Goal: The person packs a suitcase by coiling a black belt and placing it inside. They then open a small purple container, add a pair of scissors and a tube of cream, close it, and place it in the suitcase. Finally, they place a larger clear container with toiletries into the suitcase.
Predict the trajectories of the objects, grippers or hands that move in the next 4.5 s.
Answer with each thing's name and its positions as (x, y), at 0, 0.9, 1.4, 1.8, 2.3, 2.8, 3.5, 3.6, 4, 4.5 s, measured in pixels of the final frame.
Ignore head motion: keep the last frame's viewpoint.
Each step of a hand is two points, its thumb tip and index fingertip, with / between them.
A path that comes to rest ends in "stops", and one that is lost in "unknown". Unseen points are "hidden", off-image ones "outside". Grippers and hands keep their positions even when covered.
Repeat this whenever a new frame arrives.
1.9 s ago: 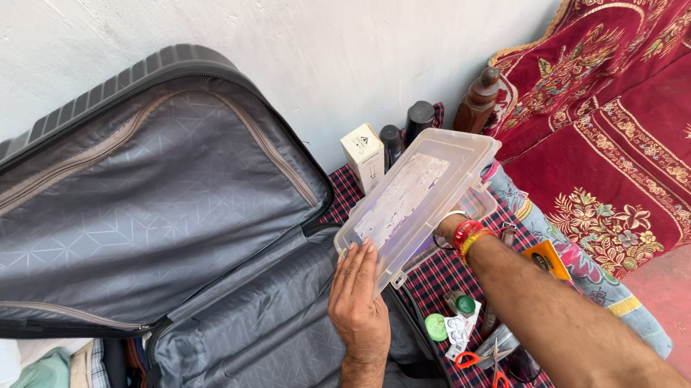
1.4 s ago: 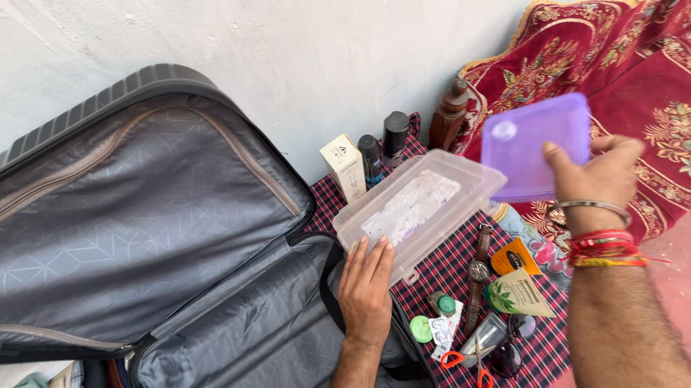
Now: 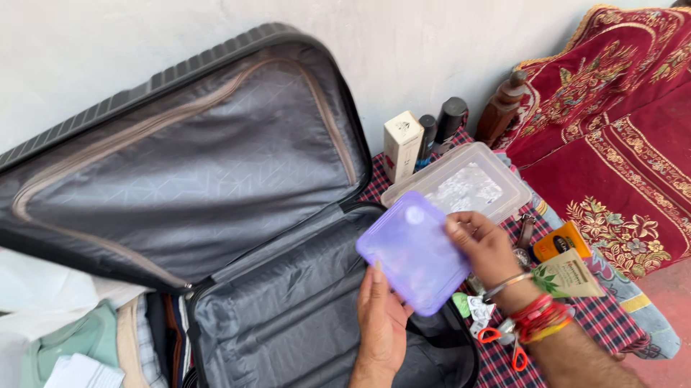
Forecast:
small purple plastic container: (416, 252) (357, 291) (339, 304) (344, 310) (341, 321) (344, 315) (355, 314) (350, 317) (345, 311) (331, 310)
tiny round jar with white cap: (415, 216) (357, 271) (339, 290) (350, 287) (350, 302) (352, 302) (358, 308) (353, 309) (353, 304) (347, 302)
left hand: (376, 274)/(389, 255) (315, 342)/(336, 300) (287, 347)/(318, 287) (284, 349)/(320, 284) (292, 358)/(316, 307) (318, 349)/(321, 315) (357, 375)/(336, 342) (363, 368)/(347, 346) (364, 354)/(369, 356) (361, 356)/(364, 355)
right hand: (451, 227)/(446, 223) (368, 353)/(372, 266) (347, 360)/(352, 319) outside/(344, 354) (346, 387)/(350, 323) (384, 275)/(380, 270) (365, 256)/(369, 249) (355, 258)/(357, 251) (352, 263)/(356, 252) (351, 289)/(353, 271)

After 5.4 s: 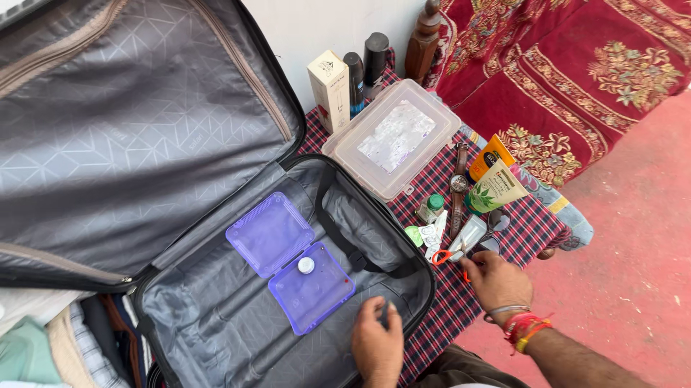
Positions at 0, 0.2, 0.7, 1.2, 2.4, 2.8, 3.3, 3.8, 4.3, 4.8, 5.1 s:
small purple plastic container: (296, 269) (296, 269) (296, 269) (296, 269) (300, 271) (303, 264) (306, 259) (329, 226) (314, 239) stops
small orange-handled scissors: (453, 260) (456, 260) (470, 290) (467, 284) (300, 306) (297, 318) (296, 317) (318, 286) (323, 296) stops
tiny round jar with white cap: (306, 265) (306, 265) (306, 265) (306, 265) (306, 265) (306, 265) (309, 266) (349, 231) (344, 236) stops
left hand: (390, 308)/(379, 304) (400, 308)/(388, 303) (404, 304)/(395, 303) (403, 306)/(395, 308) (306, 340)/(283, 337) (303, 329)/(288, 324) (317, 333)/(293, 323) (328, 306)/(327, 280) (336, 314)/(332, 286) stops
right hand: (462, 261)/(478, 260) (454, 271)/(474, 267) (479, 284)/(480, 274) (467, 295)/(469, 278) (304, 300)/(301, 289) (299, 304)/(295, 297) (305, 306)/(300, 297) (326, 274)/(323, 269) (357, 286)/(351, 276) (430, 259)/(446, 251) (419, 257)/(438, 254)

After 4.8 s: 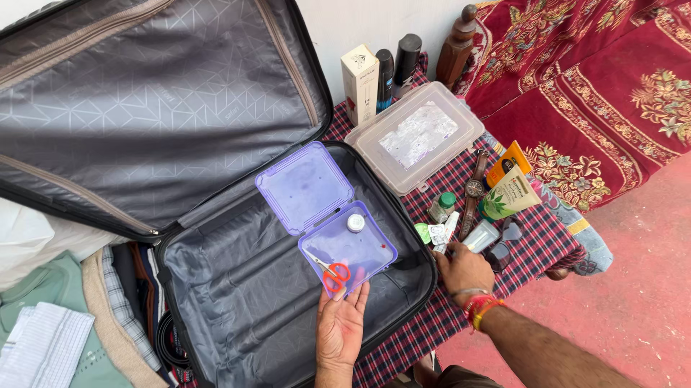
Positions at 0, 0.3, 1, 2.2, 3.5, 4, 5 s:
slim white cream tube: (447, 231) (442, 230) (449, 264) (341, 252) (343, 257) stops
translucent grey tube: (479, 236) (479, 236) (479, 236) (479, 236) (470, 241) (462, 252) (436, 243)
right hand: (436, 254)/(452, 250) (425, 251)/(445, 251) (451, 289)/(453, 293) (349, 272)/(357, 259) (449, 275)/(463, 244) (446, 274)/(473, 245) (420, 266)/(444, 233)

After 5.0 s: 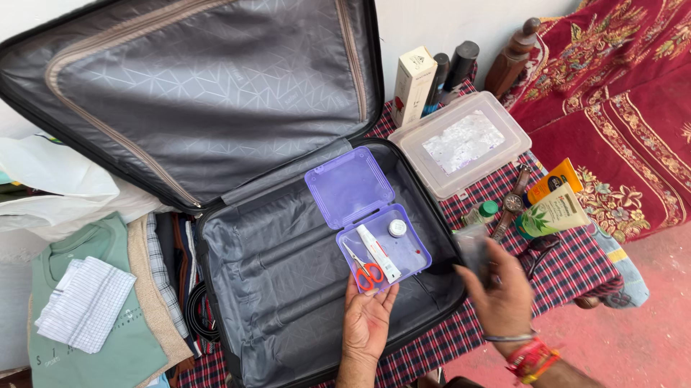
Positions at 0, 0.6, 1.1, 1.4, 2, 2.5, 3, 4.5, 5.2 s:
small orange-handled scissors: (364, 269) (364, 273) (360, 276) (361, 278) (366, 278) (362, 278) (363, 280) (365, 278) (358, 282)
slim white cream tube: (378, 253) (359, 253) (358, 257) (360, 259) (366, 262) stops
translucent grey tube: (473, 253) (379, 246) (375, 242) (375, 244) (382, 245) (381, 245) (383, 250) (385, 248) (383, 254)
left hand: (371, 291)/(362, 261) (370, 293)/(361, 262) (365, 293)/(355, 262) (364, 296)/(357, 264) (366, 298)/(358, 264) (365, 297)/(355, 262) (365, 297)/(356, 262) (365, 296)/(358, 261) (360, 302)/(352, 265)
right hand: (461, 270)/(490, 242) (374, 265)/(392, 243) (373, 260)/(386, 235) (377, 263)/(386, 237) (388, 262)/(394, 236) (411, 247)/(408, 225) (390, 233)/(390, 207) (393, 238)/(385, 215) (411, 214)/(410, 203)

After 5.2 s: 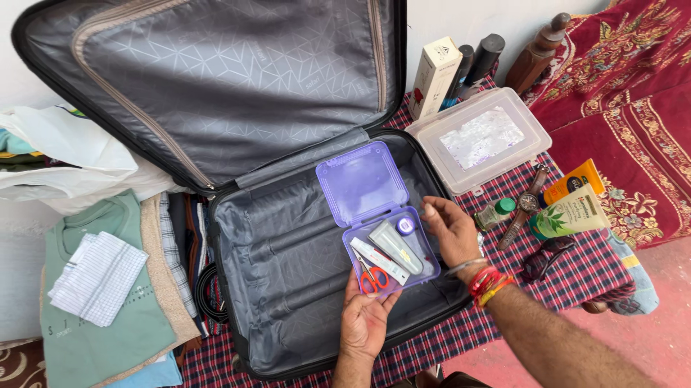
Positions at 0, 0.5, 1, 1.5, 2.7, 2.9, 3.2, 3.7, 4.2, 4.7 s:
small purple plastic container: (380, 221) (380, 225) (381, 223) (390, 253) (371, 253) (366, 252) (369, 251) (368, 251) (374, 261) (395, 266)
small orange-handled scissors: (369, 275) (365, 277) (369, 277) (366, 278) (359, 272) (353, 269) (359, 272) (358, 274) (364, 288) (374, 290)
slim white cream tube: (380, 260) (377, 264) (377, 262) (378, 264) (358, 258) (353, 258) (358, 258) (357, 260) (363, 271) (381, 277)
translucent grey tube: (396, 248) (393, 253) (394, 251) (396, 257) (378, 250) (370, 248) (375, 248) (376, 249) (380, 257) (397, 266)
tiny round jar with white cap: (405, 226) (404, 233) (405, 231) (407, 234) (380, 227) (372, 224) (375, 226) (375, 226) (376, 234) (414, 253)
left hand: (371, 295)/(364, 257) (365, 295)/(362, 261) (357, 281)/(362, 258) (351, 282)/(357, 258) (348, 278)/(340, 258) (346, 280)/(337, 259) (353, 278)/(358, 266) (366, 277)/(365, 269) (343, 279)/(349, 265) (364, 278)/(366, 266)
right hand: (428, 208)/(426, 198) (407, 183)/(396, 183) (413, 195)/(400, 195) (418, 195)/(402, 206) (406, 253)/(403, 233) (406, 252)/(400, 237) (409, 249)/(403, 238) (414, 249)/(404, 243) (413, 252)/(404, 242) (406, 220)/(394, 214)

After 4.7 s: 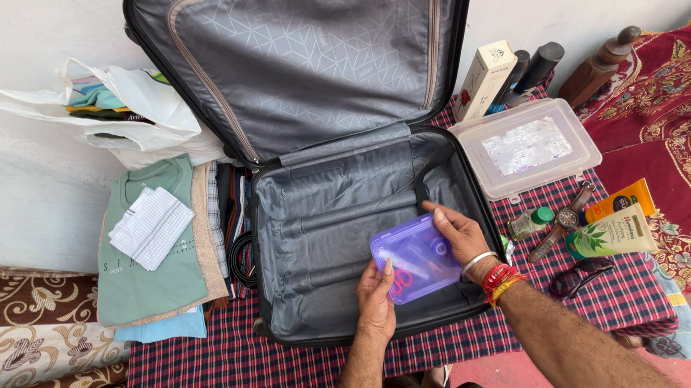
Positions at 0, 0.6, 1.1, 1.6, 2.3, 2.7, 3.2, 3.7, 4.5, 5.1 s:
small purple plastic container: (419, 258) (415, 260) (415, 254) (411, 246) (409, 223) (398, 222) (401, 222) (399, 219) (385, 247) (339, 247)
small orange-handled scissors: (395, 277) (392, 279) (393, 274) (390, 267) (385, 225) (372, 223) (376, 222) (372, 217) (367, 260) (323, 257)
slim white cream tube: (404, 265) (401, 268) (401, 262) (397, 255) (400, 214) (389, 213) (393, 216) (389, 211) (373, 245) hidden
translucent grey tube: (421, 258) (418, 260) (421, 255) (417, 248) (410, 232) (406, 222) (409, 224) (407, 218) (393, 245) (346, 244)
tiny round jar with white cap: (439, 248) (439, 252) (439, 249) (438, 244) (432, 236) (425, 228) (426, 228) (426, 223) (409, 236) hidden
left hand: (387, 263)/(390, 253) (383, 262)/(388, 254) (378, 228)/(381, 221) (375, 221)/(369, 211) (381, 231)/(371, 217) (387, 233)/(377, 225) (398, 242)/(399, 234) (400, 240)/(400, 237) (366, 266)/(372, 266) (324, 271)/(319, 270)
right hand: (436, 215)/(425, 208) (433, 214)/(421, 217) (436, 209)/(425, 212) (439, 201)/(427, 206) (449, 197)/(433, 204) (435, 197)/(429, 202) (437, 200)/(435, 203) (436, 198)/(433, 197) (402, 211)/(398, 205) (356, 213)/(363, 213)

